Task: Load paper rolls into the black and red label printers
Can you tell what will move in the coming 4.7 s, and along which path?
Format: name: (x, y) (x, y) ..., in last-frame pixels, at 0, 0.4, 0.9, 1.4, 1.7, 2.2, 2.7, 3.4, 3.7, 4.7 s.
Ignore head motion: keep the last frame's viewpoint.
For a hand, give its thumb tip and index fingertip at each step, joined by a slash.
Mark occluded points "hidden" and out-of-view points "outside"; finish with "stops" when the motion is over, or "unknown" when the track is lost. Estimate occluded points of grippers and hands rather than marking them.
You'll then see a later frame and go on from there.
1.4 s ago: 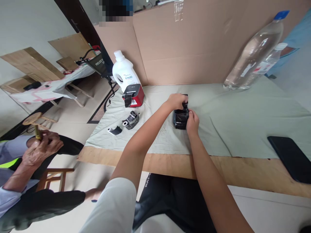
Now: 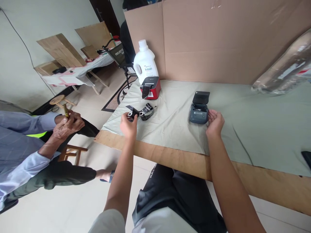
paper roll with curled black tail: (143, 113) (143, 113) (143, 113) (144, 118) (148, 118) (151, 120) (185, 112) (200, 107) (198, 110) (199, 118)
left hand: (135, 116)/(130, 114) (137, 118)/(132, 115) (138, 120)/(132, 119) (144, 121)/(143, 113) (144, 122)/(149, 116) (151, 123)/(153, 119) (195, 117)/(187, 103) (202, 127)/(197, 115) (200, 126)/(196, 115) (198, 127)/(201, 120)
right hand: (218, 113)/(211, 111) (216, 112)/(211, 111) (214, 114)/(210, 111) (213, 114)/(210, 111) (214, 113)/(210, 112) (211, 113)/(206, 111) (188, 112)/(184, 109) (201, 103)/(198, 103) (200, 106)/(197, 105) (201, 109)/(202, 105)

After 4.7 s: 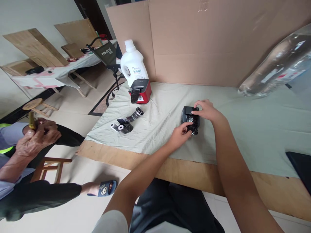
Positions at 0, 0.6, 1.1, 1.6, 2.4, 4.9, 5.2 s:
black label printer: (190, 119) (190, 118) (190, 118) (191, 119) (264, 107) stops
red label printer: (141, 91) (141, 91) (141, 91) (141, 91) (141, 91) (194, 112) (194, 113)
left hand: (191, 132)/(194, 125) (190, 132)/(194, 129) (191, 132)/(195, 131) (185, 128)/(185, 116) (260, 115)/(254, 103) (186, 115)/(181, 105) (185, 118)/(183, 108)
right hand: (192, 113)/(194, 108) (187, 112)/(189, 107) (188, 116)/(192, 110) (196, 112)/(193, 115) (287, 96)/(271, 101) unknown

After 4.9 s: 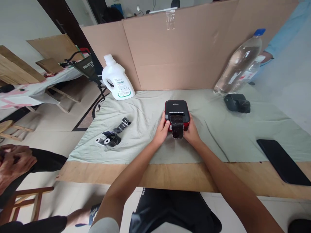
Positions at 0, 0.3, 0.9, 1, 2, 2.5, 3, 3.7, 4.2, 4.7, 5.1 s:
wide paper roll with black tail: (109, 140) (109, 140) (109, 140) (109, 140) (109, 140) (109, 140) (109, 140) (109, 140) (110, 140) (141, 128) (176, 114)
white paper roll with long black tail: (177, 128) (177, 128) (177, 128) (177, 128) (178, 118) (175, 108) (127, 95) (123, 108) stops
left hand: (169, 120)/(165, 110) (169, 123)/(167, 113) (166, 120)/(168, 120) (166, 120)/(168, 120) (166, 123)/(169, 118) (165, 122)/(170, 118) unknown

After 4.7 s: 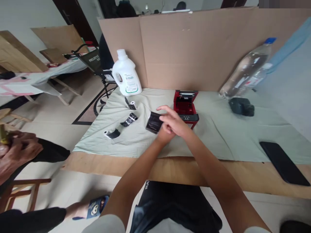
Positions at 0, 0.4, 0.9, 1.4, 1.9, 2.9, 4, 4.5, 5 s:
wide paper roll with black tail: (157, 121) (188, 111) (185, 111) (186, 112) (188, 123) (188, 123) hidden hidden hidden
white paper roll with long black tail: (132, 105) (132, 105) (132, 105) (132, 105) (132, 105) (132, 105) (131, 103) (126, 117) (114, 128)
left hand: (173, 119)/(172, 117) (177, 127)/(184, 122) (180, 126)/(186, 123) (180, 126)/(186, 122) (179, 126)/(187, 122) (180, 122)/(178, 110) (135, 106)/(136, 101) (134, 110)/(127, 115) (120, 121)/(113, 124)
right hand: (159, 118)/(157, 113) (189, 110)/(186, 109) (184, 107)/(184, 109) (184, 108)/(184, 110) (197, 103)/(195, 102) (197, 111)/(195, 107) stops

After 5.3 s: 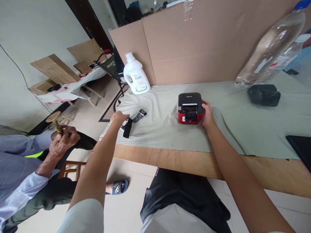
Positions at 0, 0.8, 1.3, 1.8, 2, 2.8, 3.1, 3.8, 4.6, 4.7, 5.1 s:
black label printer: (263, 95) (263, 95) (263, 95) (263, 95) (263, 95) (261, 94) (205, 103) (189, 109) (189, 111) stops
red label printer: (190, 108) (191, 108) (146, 91) (143, 94) stops
left hand: (129, 117)/(124, 118) (180, 105)/(182, 106) (139, 88)/(141, 91) (133, 90)/(134, 91) (138, 102)/(138, 98) (164, 146)/(168, 136) (163, 146)/(168, 136) (164, 146)/(168, 136) (178, 107)/(179, 103) (180, 107)/(181, 100) (181, 110)/(183, 104)
right hand: (202, 104)/(201, 101) (195, 117)/(197, 107) (146, 98)/(148, 86) (145, 101)/(147, 91) (178, 104)/(178, 96) (247, 100)/(263, 95) (200, 110)/(213, 105) (182, 116)/(193, 111) (196, 115)/(198, 105) (197, 117)/(196, 106) (198, 118)/(196, 107)

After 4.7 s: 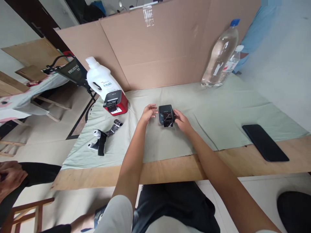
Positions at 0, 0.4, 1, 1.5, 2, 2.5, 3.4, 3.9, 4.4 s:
paper roll with curled black tail: hidden hidden hidden hidden hidden (166, 113) (166, 111) (156, 98) (118, 135)
left hand: (157, 111)/(157, 104) (158, 114)/(160, 107) (159, 113)/(160, 108) (160, 112)/(160, 108) (156, 111)/(161, 106) (156, 105)/(157, 100) (166, 110)/(169, 108) (153, 99)/(156, 98) (120, 138)/(118, 132)

